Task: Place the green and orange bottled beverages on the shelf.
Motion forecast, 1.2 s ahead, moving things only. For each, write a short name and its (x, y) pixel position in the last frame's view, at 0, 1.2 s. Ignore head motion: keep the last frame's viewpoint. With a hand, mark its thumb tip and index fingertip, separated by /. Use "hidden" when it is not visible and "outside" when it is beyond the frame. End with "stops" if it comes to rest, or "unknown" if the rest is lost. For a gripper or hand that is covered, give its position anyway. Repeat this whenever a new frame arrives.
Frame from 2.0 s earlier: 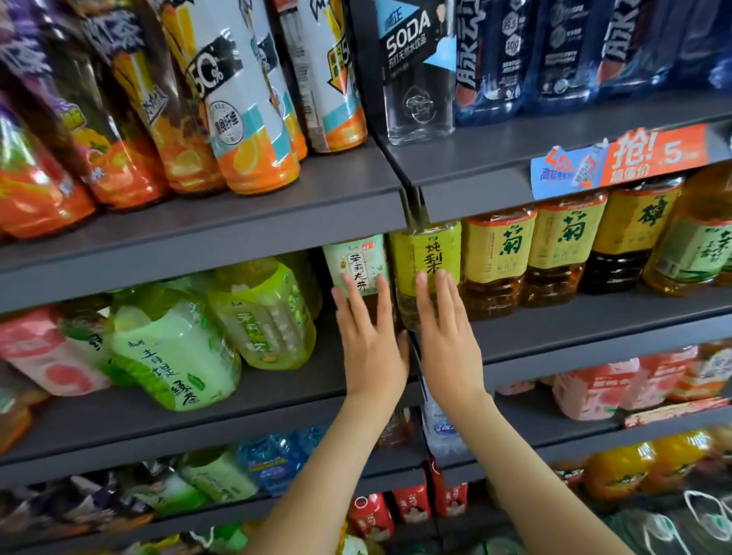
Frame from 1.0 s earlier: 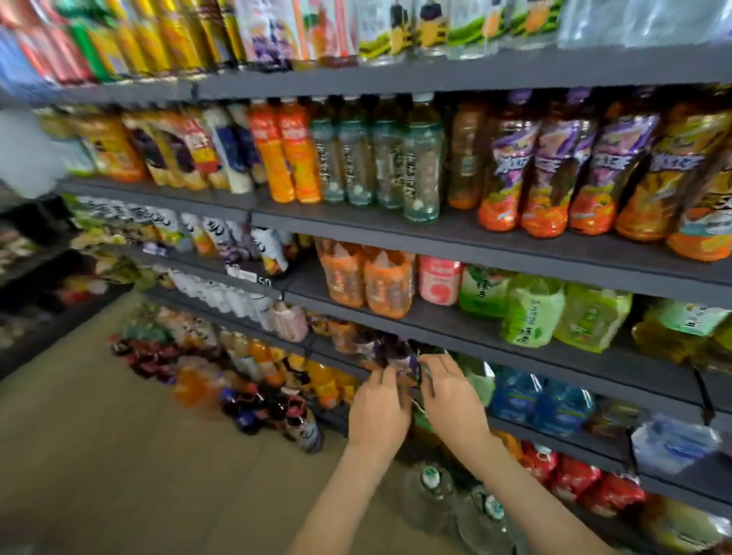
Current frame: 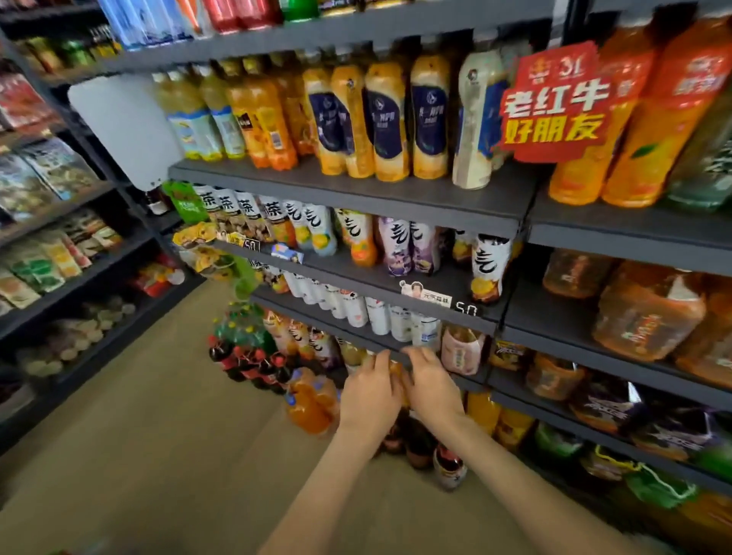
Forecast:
left hand: (393, 371)/(386, 351) (507, 390)/(512, 356)
right hand: (403, 364)/(402, 344) (527, 377)/(582, 382)

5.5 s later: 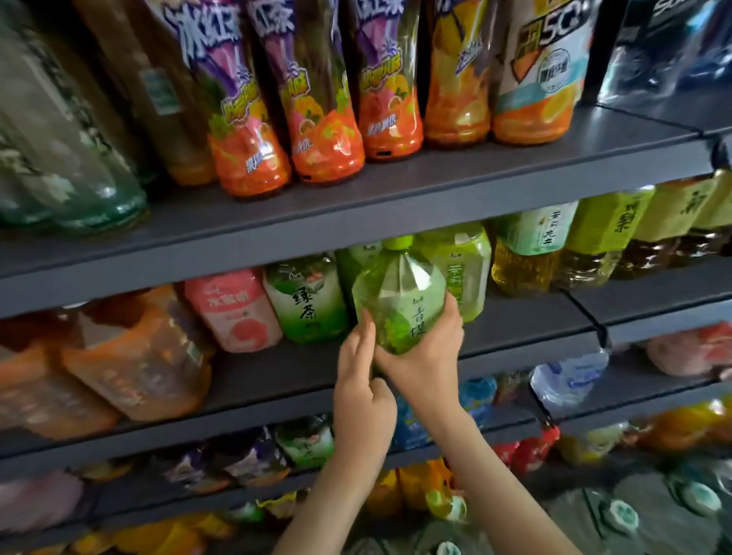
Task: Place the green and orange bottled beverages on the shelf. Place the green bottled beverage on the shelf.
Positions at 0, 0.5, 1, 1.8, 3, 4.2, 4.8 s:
light green grape tea bottle: (400, 300) (394, 299) (388, 299) (380, 283) (384, 290) stops
dark green tea bottle: (307, 441) (307, 441) (307, 441) (307, 441) (296, 502) (277, 342) (174, 430)

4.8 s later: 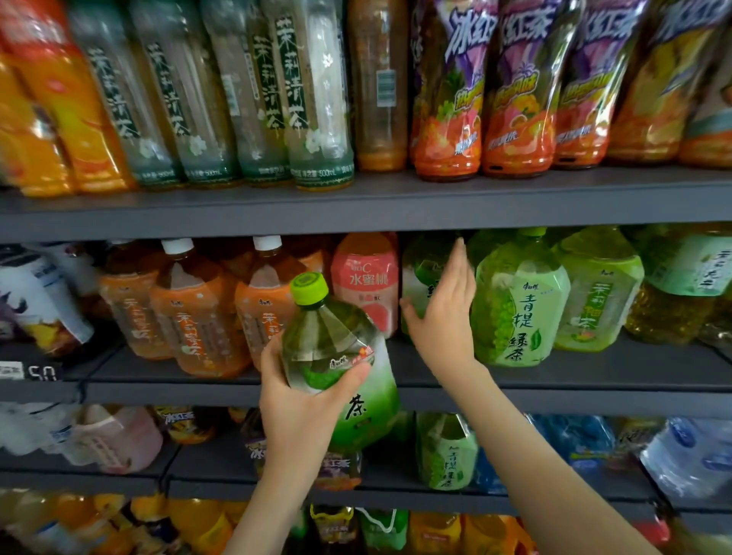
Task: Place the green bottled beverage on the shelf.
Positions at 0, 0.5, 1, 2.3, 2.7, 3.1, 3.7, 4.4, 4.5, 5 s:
dark green tea bottle: (340, 372) (344, 415) (405, 483) (381, 449) (389, 451) stops
light green grape tea bottle: (447, 451) (447, 451) (447, 451) (447, 458) (478, 506) (547, 495) (629, 356) (638, 326) stops
dark green tea bottle: (426, 275) (426, 275) (426, 275) (426, 275) (426, 275) (426, 275) (426, 275) (426, 275) (426, 275) (444, 278)
left hand: (369, 370)/(305, 325) (370, 424)/(309, 359) (430, 524)/(385, 454) (439, 479)/(423, 422) (497, 532)/(470, 461) (580, 539)/(561, 457) (656, 365)/(620, 284) (467, 331)/(438, 287) (454, 326)/(417, 280) (474, 307)/(408, 244)
right hand: (402, 302)/(456, 247) (382, 430)/(403, 372) (405, 508)/(425, 470) (445, 427)/(463, 406) (483, 474)/(491, 449) (566, 544)/(559, 448) (640, 381)/(678, 302) (613, 335)/outside (571, 335)/(707, 300) (488, 314)/(519, 261)

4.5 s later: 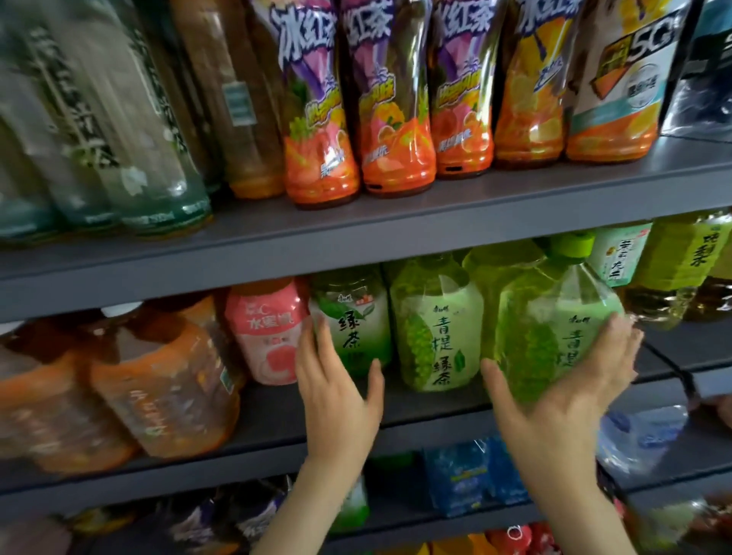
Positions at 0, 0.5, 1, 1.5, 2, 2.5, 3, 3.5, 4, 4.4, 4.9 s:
light green grape tea bottle: (557, 330) (557, 332) (557, 332) (557, 332) (557, 332) (557, 332) (557, 332) (554, 340) (401, 437) (348, 372) (346, 341)
dark green tea bottle: (352, 320) (359, 305) (358, 318) (359, 421) outside (401, 494) (396, 490) stops
left hand: (374, 359)/(323, 315) (396, 331)/(312, 273) (386, 336)/(335, 303) (363, 425)/(340, 404) outside (401, 505)/(364, 462) (418, 502)/(416, 472) (416, 415)/(407, 382) (299, 413)/(294, 378) (319, 422)/(315, 368) (345, 378)/(341, 337)
right hand: (486, 360)/(610, 310) (400, 346)/(422, 285) (367, 352)/(403, 284) (344, 456)/(332, 427) outside (380, 469)/(387, 427) (461, 479)/(488, 450) (494, 365)/(622, 326) (364, 452)/(464, 403) (320, 400)/(377, 343) (346, 377)/(360, 329)

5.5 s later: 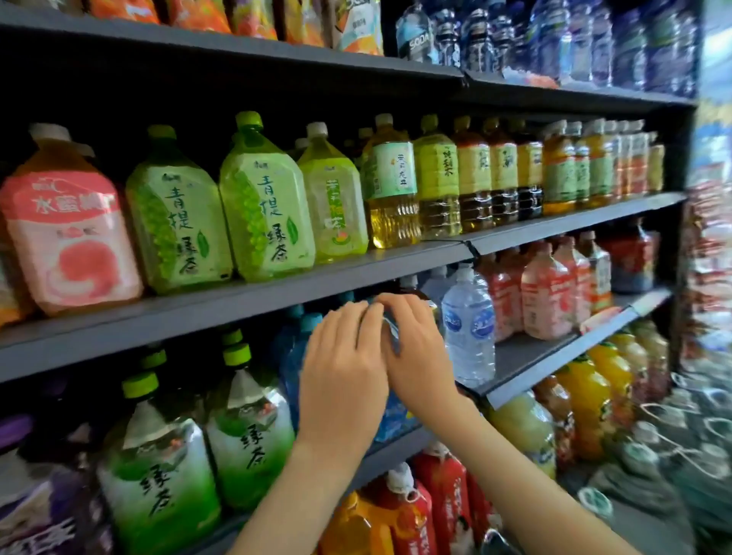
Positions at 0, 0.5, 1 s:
left hand: (373, 339)/(370, 311) (469, 390)/(453, 341) (472, 374)/(455, 348)
right hand: (379, 322)/(373, 302) (456, 347)/(487, 324) (475, 351)/(496, 328)

